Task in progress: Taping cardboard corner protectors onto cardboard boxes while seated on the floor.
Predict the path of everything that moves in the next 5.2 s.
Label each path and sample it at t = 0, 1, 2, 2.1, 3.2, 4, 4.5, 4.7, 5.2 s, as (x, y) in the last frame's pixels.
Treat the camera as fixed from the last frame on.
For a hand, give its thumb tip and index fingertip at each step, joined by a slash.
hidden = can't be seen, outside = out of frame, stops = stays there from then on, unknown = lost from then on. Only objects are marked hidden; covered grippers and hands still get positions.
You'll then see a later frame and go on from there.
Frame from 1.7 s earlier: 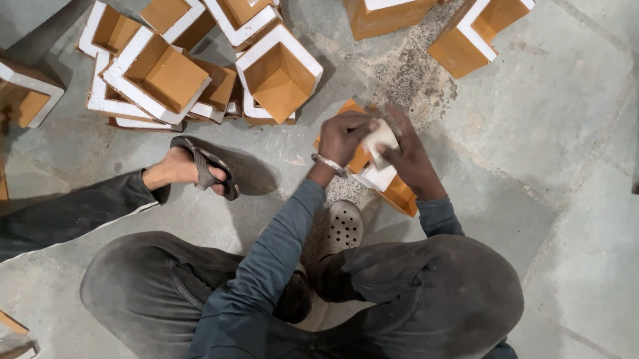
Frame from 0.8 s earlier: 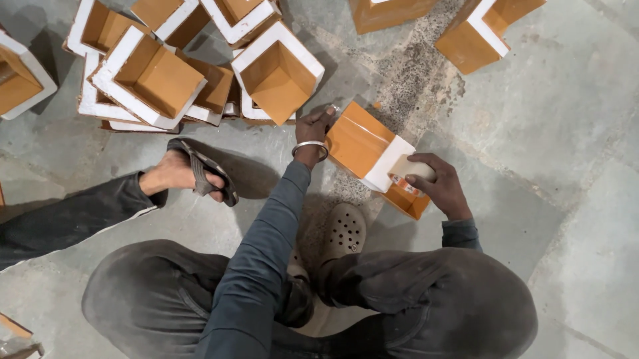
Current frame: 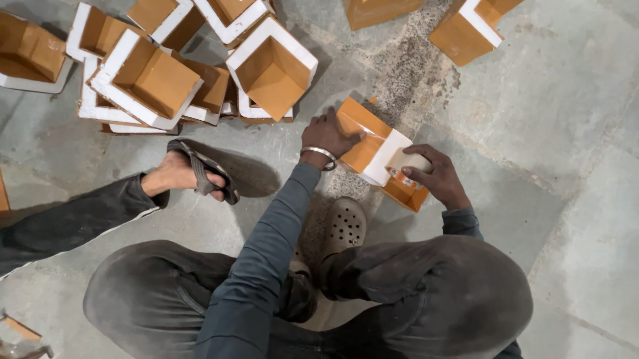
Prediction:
roll of clear tape: (409, 168) (404, 161) (406, 157) (405, 157) (389, 144) (390, 149) (414, 163) stops
pair of cardboard corner protectors forming a box: (379, 154) (368, 147) (369, 142) (369, 142) (364, 139) stops
left hand: (360, 130)/(335, 108) (383, 167)/(370, 114) (385, 166)/(371, 113) (386, 166)/(371, 113) (383, 174)/(372, 116) (378, 172)/(370, 116) stops
right hand: (402, 169)/(406, 153) (406, 162)/(413, 134) (415, 173)/(421, 160) (414, 172)/(422, 158) (398, 166)/(416, 148) (400, 159)/(406, 153) (413, 162)/(413, 156) (403, 155)/(411, 152) (411, 158)/(413, 162)

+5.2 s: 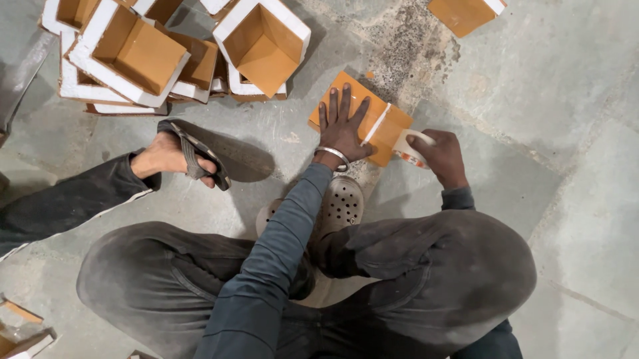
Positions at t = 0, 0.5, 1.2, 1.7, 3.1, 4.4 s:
roll of clear tape: (413, 149) (412, 147) (409, 150) (404, 151) (393, 128) (360, 106)
pair of cardboard corner protectors forming a box: (359, 119) (357, 116) (358, 118) (359, 117) (351, 115) (323, 76)
left hand: (373, 152)/(366, 97) (379, 145)/(364, 95) (379, 144)/(364, 96) (375, 145)/(366, 95) (328, 81)/(316, 85) (352, 103)/(352, 74)
right hand: (410, 139)/(413, 144) (412, 137)/(414, 146) (398, 141)/(408, 146) (399, 145)/(402, 150) (396, 117)/(386, 111) (347, 112)/(345, 103)

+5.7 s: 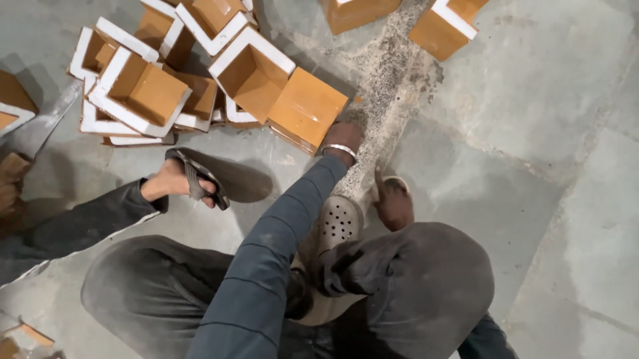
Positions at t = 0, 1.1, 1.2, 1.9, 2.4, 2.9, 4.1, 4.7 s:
pair of cardboard corner protectors forming a box: (308, 110) (311, 105) (312, 104) (310, 104) (348, 138) (359, 135) stops
left hand: (355, 136)/(352, 139) (313, 124)/(291, 69) (314, 126)/(290, 69) (314, 126)/(289, 70) (332, 116)/(311, 121) (335, 125)/(331, 105) (363, 115)/(343, 90) (354, 112)/(341, 87)
right hand: (372, 196)/(379, 167) (337, 118)/(315, 121) (339, 121)/(320, 117) (341, 127)/(323, 118) (371, 134)/(367, 126) (374, 123)/(372, 117) stops

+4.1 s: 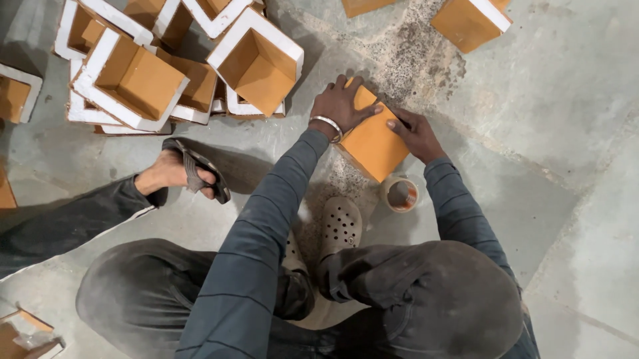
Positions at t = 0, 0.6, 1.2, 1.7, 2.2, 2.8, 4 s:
roll of clear tape: (400, 194) (400, 194) (400, 194) (413, 186) (412, 130) (396, 142) (427, 170)
left hand: (380, 110)/(359, 81) (370, 105)/(355, 77) (372, 135)/(351, 80) (376, 130)/(355, 72) (374, 99)/(368, 83) (316, 87)/(316, 81) (318, 97)/(323, 98)
right hand: (388, 123)/(385, 114) (387, 123)/(385, 114) (385, 123)/(383, 110) (409, 208)/(409, 197) (414, 149)/(419, 140) (395, 143)/(400, 131) (424, 165)/(426, 169)

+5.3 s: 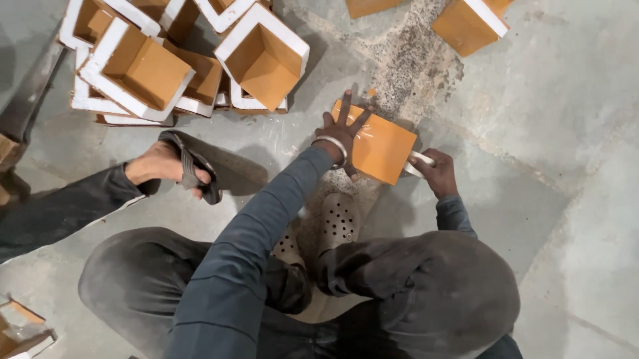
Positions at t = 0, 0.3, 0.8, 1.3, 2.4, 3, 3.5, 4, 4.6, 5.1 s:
roll of clear tape: (418, 165) (423, 162) (416, 158) (440, 167) (399, 175) (381, 162) hidden hidden (405, 195) (405, 214)
pair of cardboard corner protectors forming a box: (373, 143) (372, 144) (372, 137) (384, 147) (356, 131) (337, 120) (332, 114) (332, 114) (332, 114) (321, 115)
left hand: (350, 181)/(367, 109) (348, 178)/(365, 108) (352, 173)/(349, 97) (371, 132)/(347, 94) (363, 173)/(310, 119) (390, 177)/(377, 130) (375, 158)/(376, 145) (381, 151)/(377, 149) (369, 143)/(369, 144) (369, 155)/(371, 150)
right hand: (413, 158)/(417, 164) (424, 156)/(425, 159) (422, 150)/(421, 156) (461, 159)/(452, 158) (385, 163)/(386, 163) (373, 163)/(366, 141) (360, 151)/(367, 130) (369, 152)/(372, 148) (382, 195)/(393, 174) (351, 150)/(339, 130)

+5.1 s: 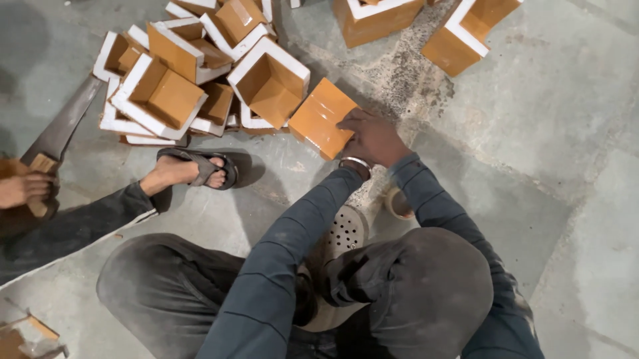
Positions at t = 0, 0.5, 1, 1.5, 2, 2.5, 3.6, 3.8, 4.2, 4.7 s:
pair of cardboard corner protectors forming a box: (324, 118) (326, 115) (332, 117) (334, 124) outside outside hidden hidden hidden hidden
foam-lined cardboard corner protector: (269, 82) (269, 82) (269, 82) (269, 82) (269, 82) (331, 93) (423, 111) (416, 142) (400, 142) (391, 141)
foam-lined cardboard corner protector: (257, 123) (257, 123) (257, 123) (257, 123) (241, 110) (264, 112) (348, 132) (346, 136) (332, 106) (344, 110)
left hand: (372, 158)/(374, 154) (327, 131)/(312, 75) (328, 141)/(316, 74) (326, 131)/(311, 81) (290, 102)/(284, 95) (279, 138)/(280, 115) (350, 120)/(357, 86) (347, 125)/(346, 109) (338, 143)/(323, 124) (334, 147)/(333, 108)
right hand: (351, 143)/(339, 125) (360, 129)/(336, 121) (372, 119)/(343, 120) (344, 136)/(341, 126) outside (363, 97)/(361, 72) (435, 127)/(451, 94) (430, 157)/(446, 126) (391, 167)/(441, 129) (373, 177)/(423, 132)

